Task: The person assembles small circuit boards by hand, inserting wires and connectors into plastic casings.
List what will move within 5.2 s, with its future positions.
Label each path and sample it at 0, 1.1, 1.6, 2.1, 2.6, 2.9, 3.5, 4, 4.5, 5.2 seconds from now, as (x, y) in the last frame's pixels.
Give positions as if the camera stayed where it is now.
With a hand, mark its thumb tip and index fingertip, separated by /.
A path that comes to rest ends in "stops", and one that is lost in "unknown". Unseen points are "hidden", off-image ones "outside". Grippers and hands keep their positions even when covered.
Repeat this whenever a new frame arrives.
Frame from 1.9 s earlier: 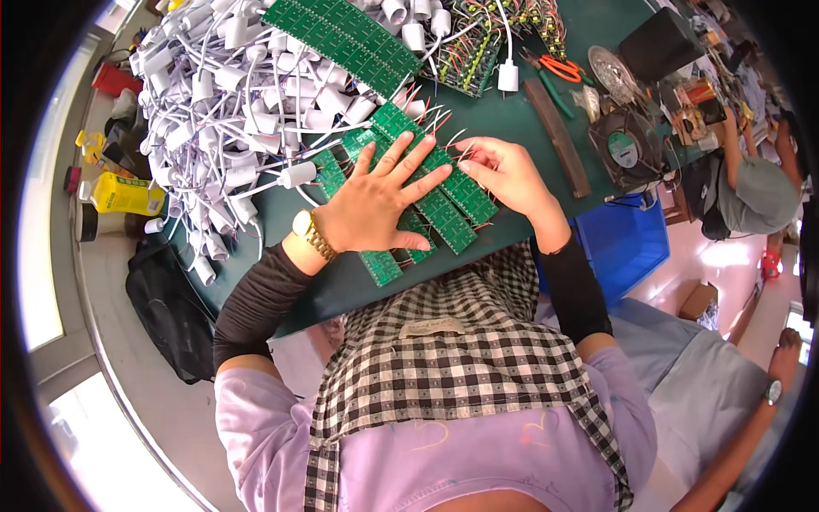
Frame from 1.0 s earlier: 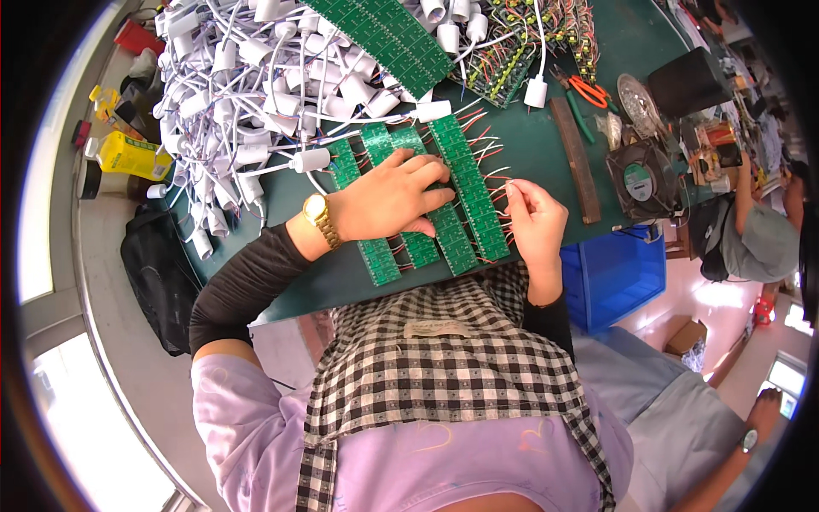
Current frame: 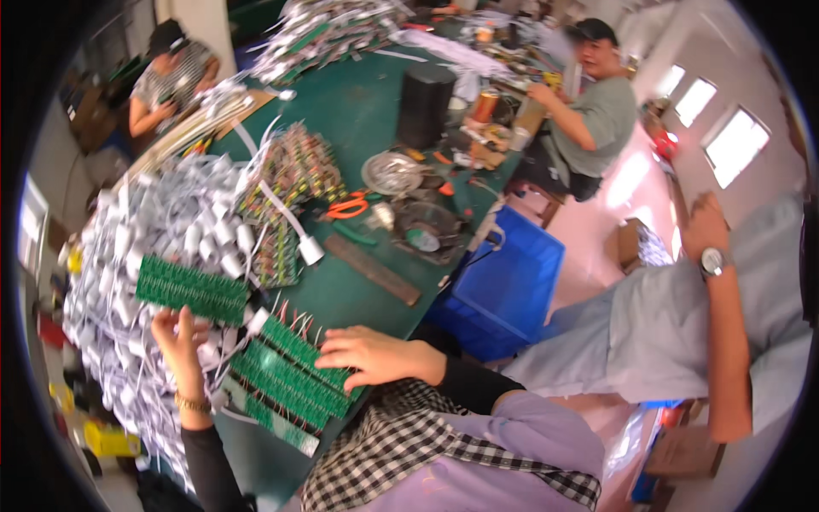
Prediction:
green circuit board strip with wires: (189, 301) (286, 344) (277, 342) (252, 327) (247, 367) (208, 402) (138, 356) (126, 381) (161, 348) (178, 329)
green circuit board strip with wires: (195, 279) (322, 333) (314, 334) (279, 307) (272, 338) (237, 367) (143, 314) (158, 276) (171, 283) (200, 300)
green circuit board strip with wires: (307, 355) hidden hidden (320, 369) stops
left hand: (183, 312)/(170, 307) (281, 369)/(271, 341) (277, 355)/(258, 317) (266, 329)/(265, 304) (257, 366)/(229, 326) (235, 379)/(233, 370) (137, 341)/(129, 318) (98, 361)/(97, 352) (135, 302)/(138, 287) (174, 287)/(164, 288)
right hand: (353, 391)/(321, 363) (298, 373)/(282, 313) (298, 362)/(280, 325) (286, 342)/(268, 308) (272, 367)/(261, 317) (244, 389)/(232, 352) (170, 353)/(155, 313) (169, 292)/(165, 257) (158, 196)/(125, 212) (166, 280)/(159, 258)

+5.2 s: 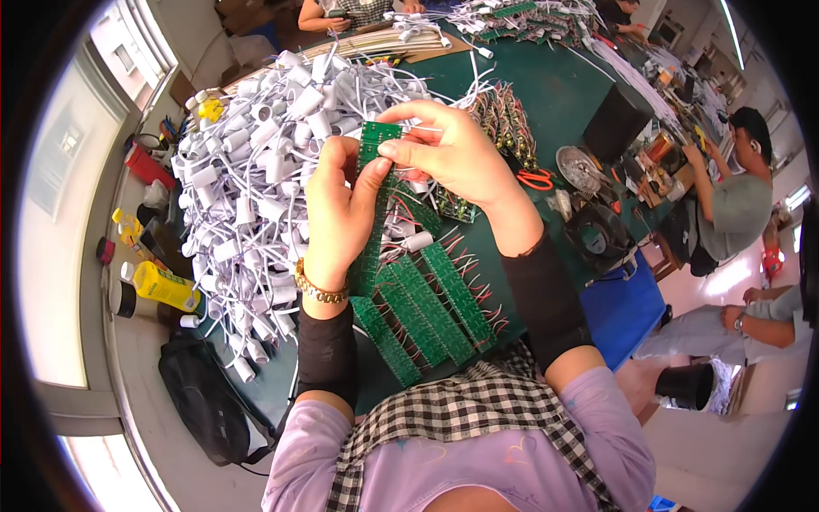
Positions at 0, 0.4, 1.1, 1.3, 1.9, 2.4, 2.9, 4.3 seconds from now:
green circuit board strip with wires: (374, 205) (371, 209) (383, 213) (388, 215) (392, 214) (322, 207) (379, 215) (395, 188)
left hand: (384, 163)/(369, 160) (364, 159)/(357, 156) (366, 165)/(357, 164) (367, 165)/(359, 160) (371, 176)/(373, 166) (303, 154)/(303, 153) (349, 166)/(360, 169) (388, 183)/(396, 161)
right hand: (387, 151)/(378, 129) (404, 140)/(392, 117) (394, 189)/(395, 181) (402, 193)/(403, 186) (414, 187)/(420, 179) (431, 204)/(429, 161) (395, 213)/(399, 197) (417, 245)/(412, 207)

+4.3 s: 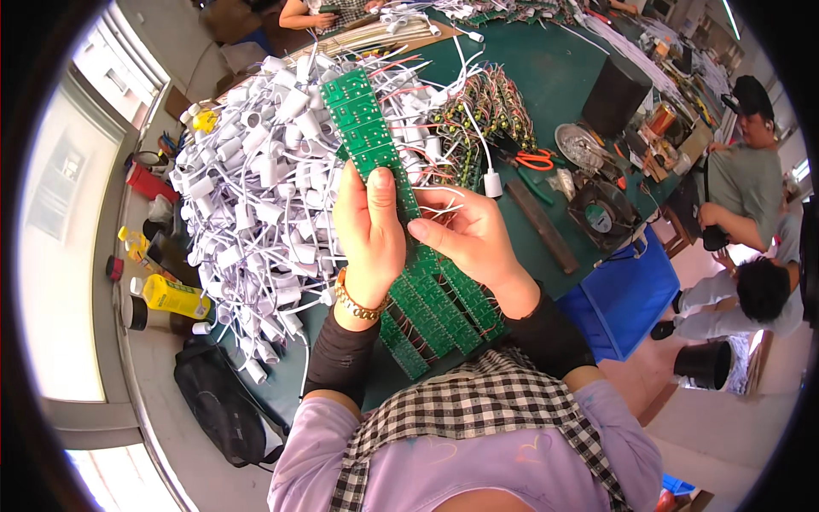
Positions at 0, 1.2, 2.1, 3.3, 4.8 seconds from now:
green circuit board strip with wires: (388, 177) (390, 169) (349, 177) (395, 316) (394, 324)
green circuit board strip with wires: (435, 167) (435, 167) (435, 167) (435, 167) (404, 238)
left hand: (377, 172)/(386, 149) (362, 154)/(389, 152) (352, 160)/(358, 148) (425, 321)/(409, 270) (369, 182)/(364, 183)
right hand: (413, 233)/(408, 194) (408, 170)/(410, 156) (409, 254)/(413, 217) (421, 264)/(421, 249) (426, 242)/(416, 228)

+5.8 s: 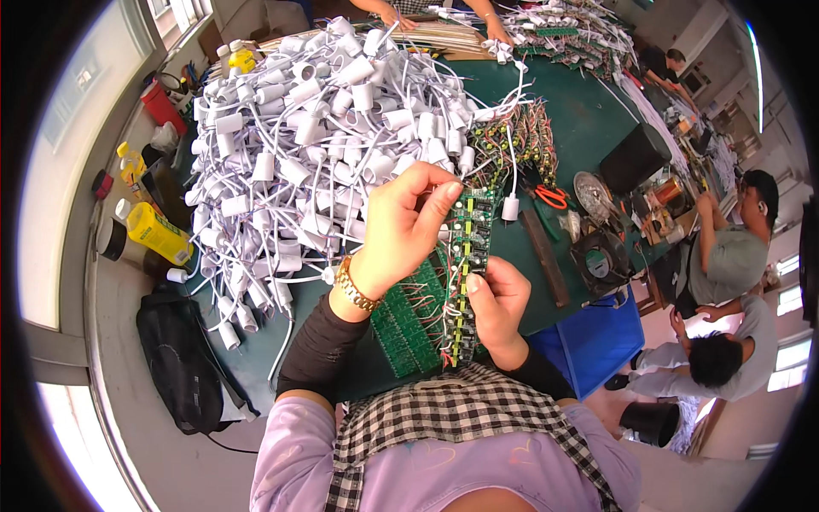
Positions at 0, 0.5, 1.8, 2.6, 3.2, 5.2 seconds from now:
green circuit board strip with wires: (466, 271) (509, 253) (540, 239) (522, 241) (519, 241) (522, 250)
left hand: (459, 195)/(452, 187) (422, 173)/(423, 183) (437, 193)/(426, 196) (474, 225)/(464, 229) (508, 262)/(503, 230) (495, 265)/(494, 254)
right hand: (467, 276)/(460, 267) (516, 256)/(512, 236) (545, 251)/(546, 229) (532, 248)/(530, 227) (529, 256)/(525, 233) (516, 262)/(522, 257)

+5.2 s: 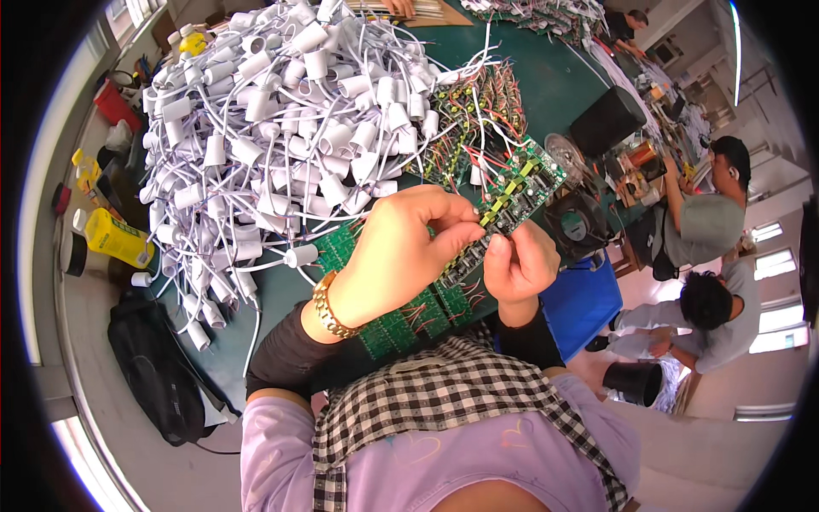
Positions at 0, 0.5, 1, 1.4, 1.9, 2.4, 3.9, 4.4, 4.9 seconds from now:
green circuit board strip with wires: (499, 215) (518, 211) (510, 207) (512, 209) (523, 210) (519, 215) (570, 213) (563, 211) (586, 228)
left hand: (469, 233)/(468, 221) (462, 207)/(460, 208) (475, 225)/(480, 212) (446, 189)/(446, 192) (493, 252)/(481, 229) (479, 237)/(484, 213) (424, 164)/(420, 178) (509, 289)/(503, 262) (481, 225)/(469, 225)
right hand: (492, 229)/(499, 222) (534, 218)/(524, 191) (501, 223)/(506, 217) (539, 217)/(522, 197) (537, 232)/(525, 200) (517, 239)/(498, 207) (564, 223)/(554, 195) (551, 226)/(541, 198) (596, 221)/(579, 201)

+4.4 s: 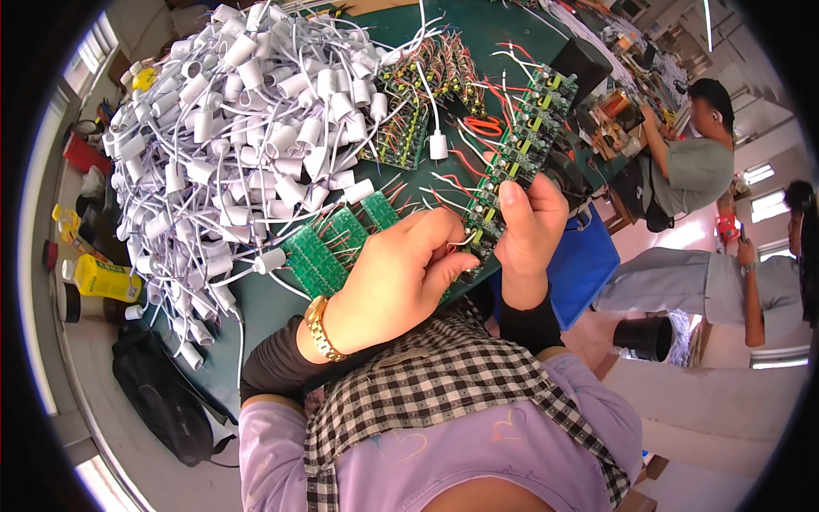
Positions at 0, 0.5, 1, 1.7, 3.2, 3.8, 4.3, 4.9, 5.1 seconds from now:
green circuit board strip with wires: (514, 169) (550, 184) (502, 184) (510, 171) (403, 210) (361, 250) (370, 240) (355, 263) (356, 260)
left hand: (467, 262)/(453, 235) (416, 199)/(408, 202) (470, 252)/(474, 241) (433, 242)/(430, 248) (378, 336)/(375, 279) (369, 326)/(354, 276) (352, 300)/(328, 257) (332, 292)/(312, 263) (336, 282)/(313, 252)
right hand: (504, 187)/(491, 159) (559, 175)/(538, 157) (526, 191)/(499, 151) (488, 229)/(493, 160) (434, 253)/(419, 208) (388, 299)/(380, 264) (396, 299)/(391, 269) (382, 311)/(373, 289) (380, 310)/(375, 289)

